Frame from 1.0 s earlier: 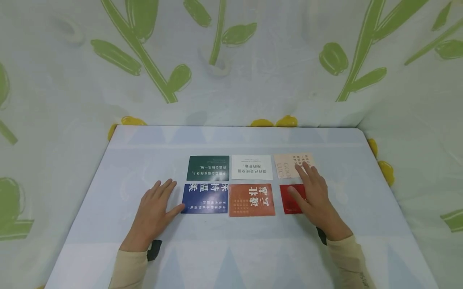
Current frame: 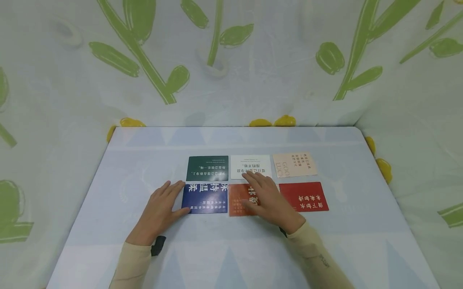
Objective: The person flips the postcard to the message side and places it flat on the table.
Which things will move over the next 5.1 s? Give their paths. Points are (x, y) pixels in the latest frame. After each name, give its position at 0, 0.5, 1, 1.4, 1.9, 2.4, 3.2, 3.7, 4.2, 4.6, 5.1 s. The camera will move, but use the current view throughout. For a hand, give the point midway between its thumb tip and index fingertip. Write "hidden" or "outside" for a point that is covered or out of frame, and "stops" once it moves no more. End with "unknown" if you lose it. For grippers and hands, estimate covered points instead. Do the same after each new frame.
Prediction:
left hand: (184, 198) (186, 199) (187, 200) (187, 200) (181, 195) (178, 198) (177, 201) (175, 206) (173, 205) (173, 205) (177, 208)
right hand: (240, 190) (225, 194) (221, 198) (220, 197) (220, 194) (220, 192) (223, 203) (222, 206) (222, 206) (222, 205) (219, 208)

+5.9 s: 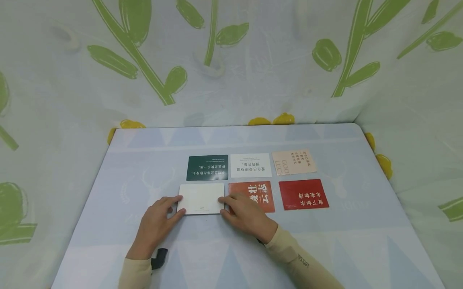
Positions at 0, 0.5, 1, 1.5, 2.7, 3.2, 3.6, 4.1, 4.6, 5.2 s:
blue postcard with white back: (201, 199) (202, 199) (203, 199) (189, 199) stops
left hand: (181, 206) (182, 206) (180, 206) (182, 205) (219, 195) (232, 198) (234, 198) (234, 196) (232, 190) (232, 189)
right hand: (218, 208) (219, 209) (219, 209) (221, 205) (264, 190) (267, 196) (266, 197) (265, 195) (266, 195) (274, 190)

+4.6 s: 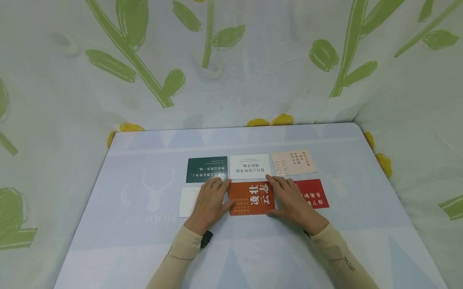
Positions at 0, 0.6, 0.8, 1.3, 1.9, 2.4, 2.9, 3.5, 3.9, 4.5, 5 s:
orange postcard with white back: (252, 198) (251, 199) (251, 199) (251, 199) (251, 196) (249, 198) (249, 198) (247, 191) (250, 186) (250, 188) (251, 191)
right hand: (266, 196) (273, 190) (273, 192) (273, 195) (274, 191) (272, 192) (273, 193) (273, 189) (276, 186) (277, 188) (274, 195)

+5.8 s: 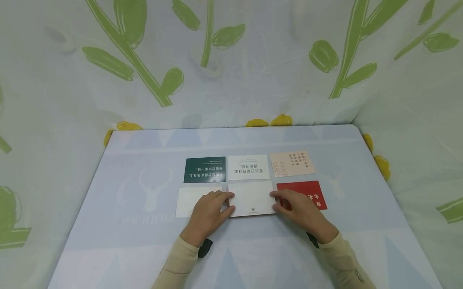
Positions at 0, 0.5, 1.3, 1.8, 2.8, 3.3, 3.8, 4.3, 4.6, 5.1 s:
orange postcard with white back: (252, 199) (251, 200) (237, 198) stops
red postcard with white back: (312, 191) (312, 191) (312, 191) (312, 191) (312, 191) (306, 197) (303, 196) (304, 196) stops
left hand: (231, 203) (230, 204) (234, 195) (251, 186) (285, 193) (284, 195) (284, 196) (285, 195) (285, 192) (286, 189)
right hand: (271, 204) (270, 205) (283, 201) (307, 191) (317, 192) (317, 193) (315, 196) (316, 194) (316, 193) (323, 191)

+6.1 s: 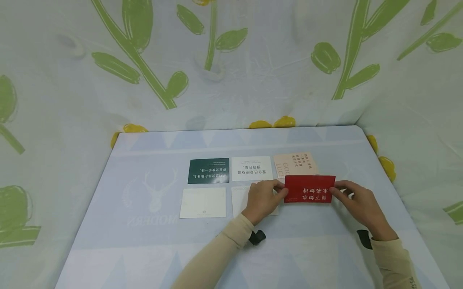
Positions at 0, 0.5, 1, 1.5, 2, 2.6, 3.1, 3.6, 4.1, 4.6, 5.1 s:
red postcard with white back: (309, 189) (310, 189) (311, 187) (309, 185) (307, 186) (306, 187) (303, 191) (301, 195) (300, 195) (301, 199) (301, 199)
right hand: (331, 189) (331, 191) (331, 188) (331, 185) (332, 184) (327, 188) (324, 195) (322, 200) (324, 200) (326, 193) (324, 177)

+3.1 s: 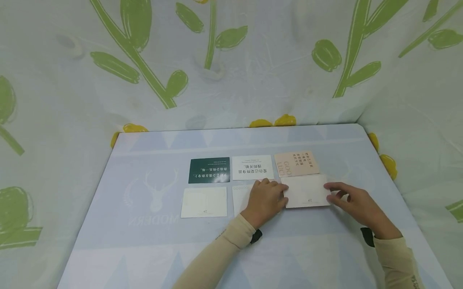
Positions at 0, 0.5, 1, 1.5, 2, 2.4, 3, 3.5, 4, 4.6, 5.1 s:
left hand: (286, 193) (285, 196) (285, 196) (286, 196) (280, 190) (254, 178) (221, 170) (203, 168) (193, 167) stops
right hand: (326, 194) (323, 199) (326, 199) (328, 191) (325, 176) (317, 165) (290, 161) (271, 160) (249, 159) (230, 162) (226, 162)

